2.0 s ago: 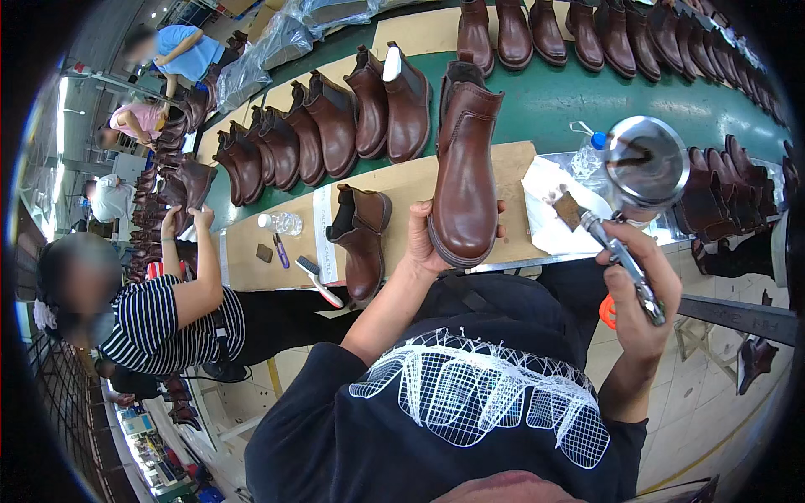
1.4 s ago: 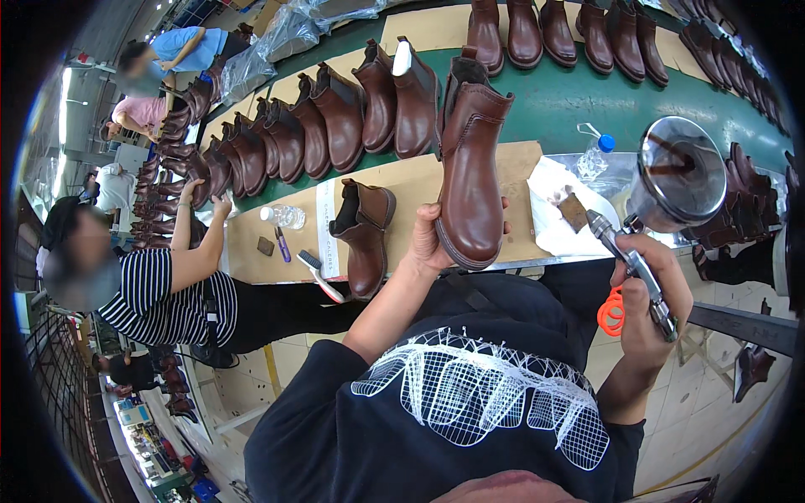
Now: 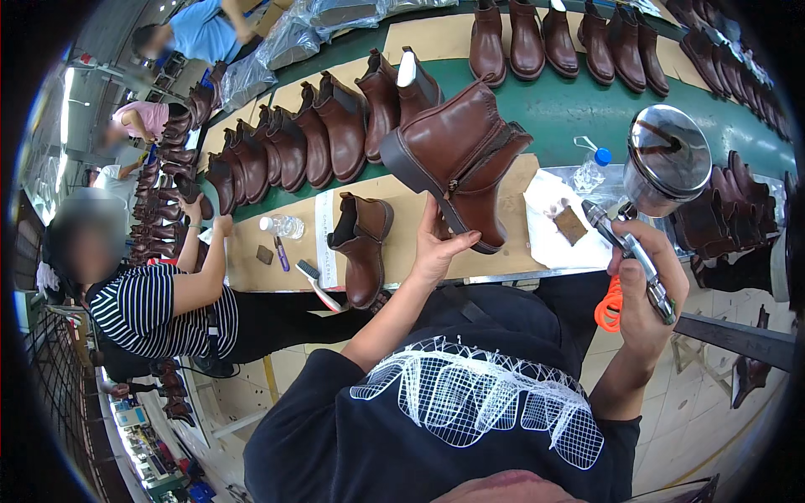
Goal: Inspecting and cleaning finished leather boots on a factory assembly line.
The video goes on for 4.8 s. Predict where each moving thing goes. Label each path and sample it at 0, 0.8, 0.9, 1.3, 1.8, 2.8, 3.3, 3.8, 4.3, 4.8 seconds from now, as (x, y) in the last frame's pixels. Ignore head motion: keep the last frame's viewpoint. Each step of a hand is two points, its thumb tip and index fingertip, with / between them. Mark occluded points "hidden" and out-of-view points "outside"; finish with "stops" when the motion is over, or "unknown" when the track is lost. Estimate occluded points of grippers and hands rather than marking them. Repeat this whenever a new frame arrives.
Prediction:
brown leather ankle boot: (458, 157) (462, 188) (469, 190) (470, 193) (467, 186) (469, 205) (463, 103) (454, 46) (464, 39) (464, 39)
metal spray gun with cup: (639, 214) (639, 223) (635, 223) (613, 223) (592, 243) (635, 208) (624, 199) (606, 188) (607, 209) (573, 228)
left hand: (477, 236)/(449, 183) (436, 212)/(480, 218) (441, 215)/(481, 223) (443, 217)/(483, 224) (437, 213)/(477, 225) (434, 212)/(481, 224) (435, 118)/(476, 110) (435, 68)/(464, 71) (478, 264)/(482, 274) (339, 307)/(363, 305)
right hand: (620, 256)/(623, 230) (629, 259)/(627, 236) (621, 265)/(621, 239) (594, 275)/(603, 244) (571, 298)/(581, 268) (616, 249)/(621, 225) (617, 236)/(607, 221) (600, 220)/(594, 207) (601, 247)/(590, 229) (571, 263)/(565, 246)

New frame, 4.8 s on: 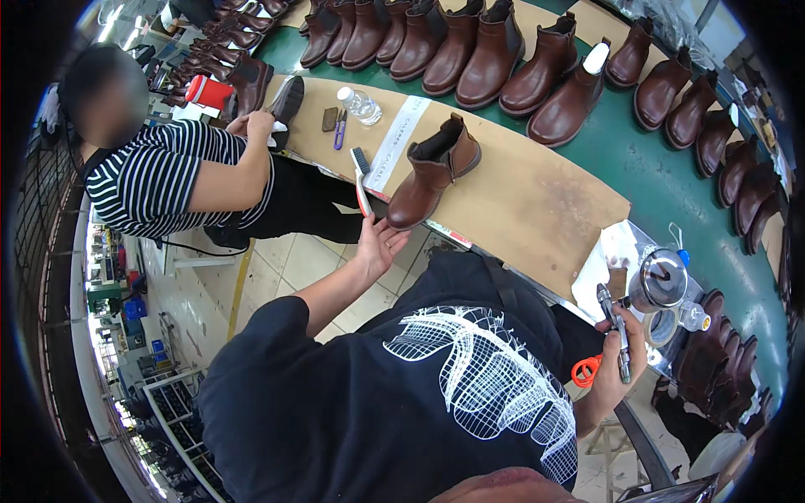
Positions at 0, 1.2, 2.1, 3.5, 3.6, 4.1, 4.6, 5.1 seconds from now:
brown leather ankle boot: (431, 174) (563, 181) (574, 190) (572, 186) (571, 186) (559, 210) (551, 207) (553, 203)
metal spray gun with cup: (635, 306) (691, 342) (694, 339) (671, 330) (679, 332) (685, 341) (676, 335) (669, 340)
left hand: (373, 212)/(395, 222) (540, 257)/(543, 196) (548, 272)/(548, 220) (544, 269)/(552, 210) (542, 269)/(550, 211) (516, 195)/(552, 210) (510, 186)/(549, 223) (519, 200)/(544, 222)
right hand: (616, 332)/(619, 313) (652, 370)/(668, 344) (651, 365)/(672, 344) (630, 357)/(648, 341) (643, 355)/(659, 340) (658, 354)/(670, 342) (641, 355)/(657, 340) (632, 362)/(651, 346)

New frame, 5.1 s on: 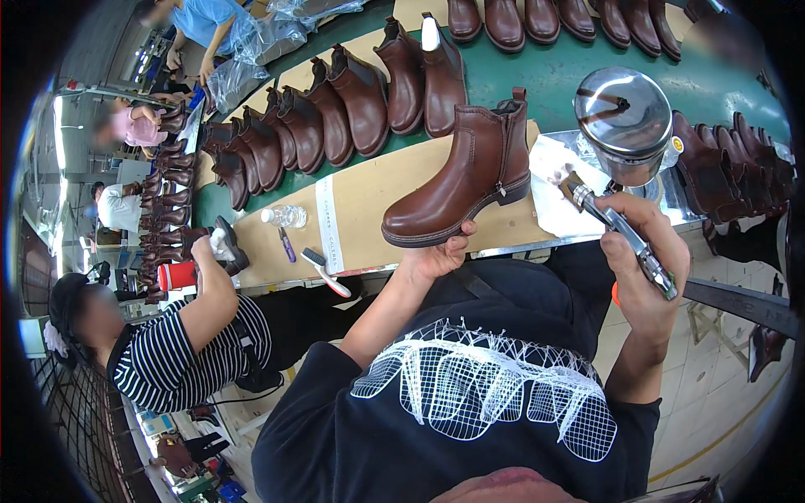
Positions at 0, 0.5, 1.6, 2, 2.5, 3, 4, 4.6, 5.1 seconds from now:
brown leather ankle boot: (463, 176) (461, 171) (469, 179) (474, 187) (464, 157) (455, 142) (470, 166) (472, 177) (470, 175)
metal spray gun with cup: (616, 185) (582, 210) (614, 188) (646, 158) (619, 183) (565, 206) (609, 174) (614, 171) (615, 178)
left hand: (432, 197)/(466, 197) (432, 194)/(458, 196) (437, 199)/(468, 204) (426, 197)/(475, 203) (459, 217)/(459, 184) (477, 220)/(444, 163) (456, 219)/(460, 188) (417, 193)/(461, 178) (416, 182)/(474, 177)
right hand: (598, 236)/(608, 206) (567, 271)/(577, 240) (598, 244)/(604, 218) (630, 190)/(630, 175) (604, 239)/(610, 207) (552, 277)/(563, 236) (591, 235)/(601, 203) (597, 227)/(606, 198) (593, 243)/(605, 208)

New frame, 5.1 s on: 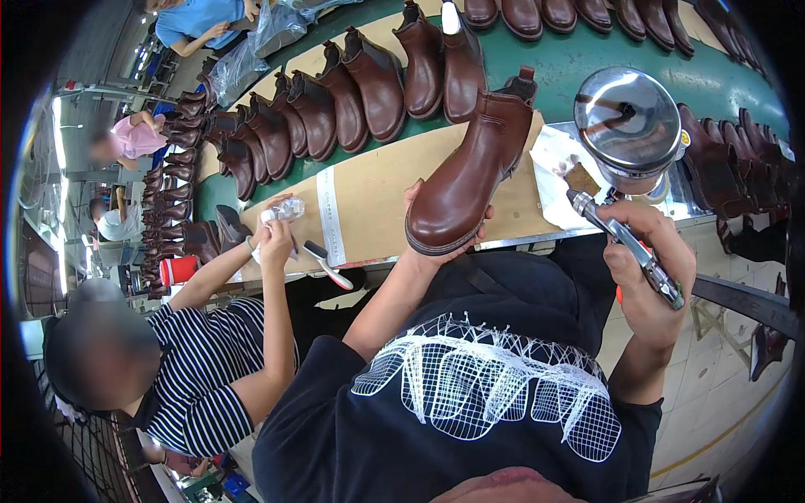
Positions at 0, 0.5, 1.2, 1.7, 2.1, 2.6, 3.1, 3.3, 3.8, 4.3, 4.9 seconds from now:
brown leather ankle boot: (473, 170) (466, 166) (469, 156) outside outside outside stops
brown boot with white paper stuffing: (462, 65) (462, 65) (462, 65) (462, 65) (462, 65) (462, 65) (462, 65) (462, 60) (487, 42) (481, 41) (462, 90)
metal spray gun with cup: (621, 189) (597, 203) (600, 197) (612, 174) (595, 155) (589, 164) (584, 188) (581, 196) (578, 181) (640, 168) (653, 142)
left hand: (418, 178)/(478, 173) (417, 176)/(478, 176) (418, 172)/(471, 170) (345, 0)/outside outside outside (443, 108)/(448, 118) (473, 99)/(463, 113) (465, 61)/(490, 69) (468, 89)/(487, 88) (469, 178)/(464, 135)
right hand: (595, 255)/(609, 218) (577, 267)/(589, 231) (587, 252)/(591, 223) (612, 216)/(598, 197) (595, 189)/(584, 178) (594, 204)/(583, 187) (589, 229)/(578, 210) (584, 235)/(575, 217) (583, 224)/(573, 204) (621, 222)/(619, 194) (626, 206)/(633, 168)

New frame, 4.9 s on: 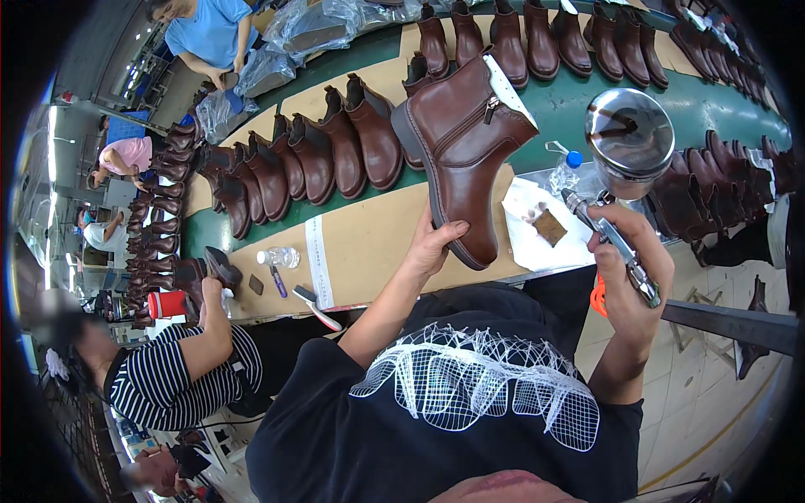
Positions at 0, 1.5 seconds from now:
brown boot with white paper stuffing: (463, 153) (450, 188)
metal spray gun with cup: (614, 195) (577, 241)
left hand: (463, 226)/(456, 187) (405, 195)/(473, 214)
right hand: (594, 245)/(599, 216) (551, 307)/(566, 268)

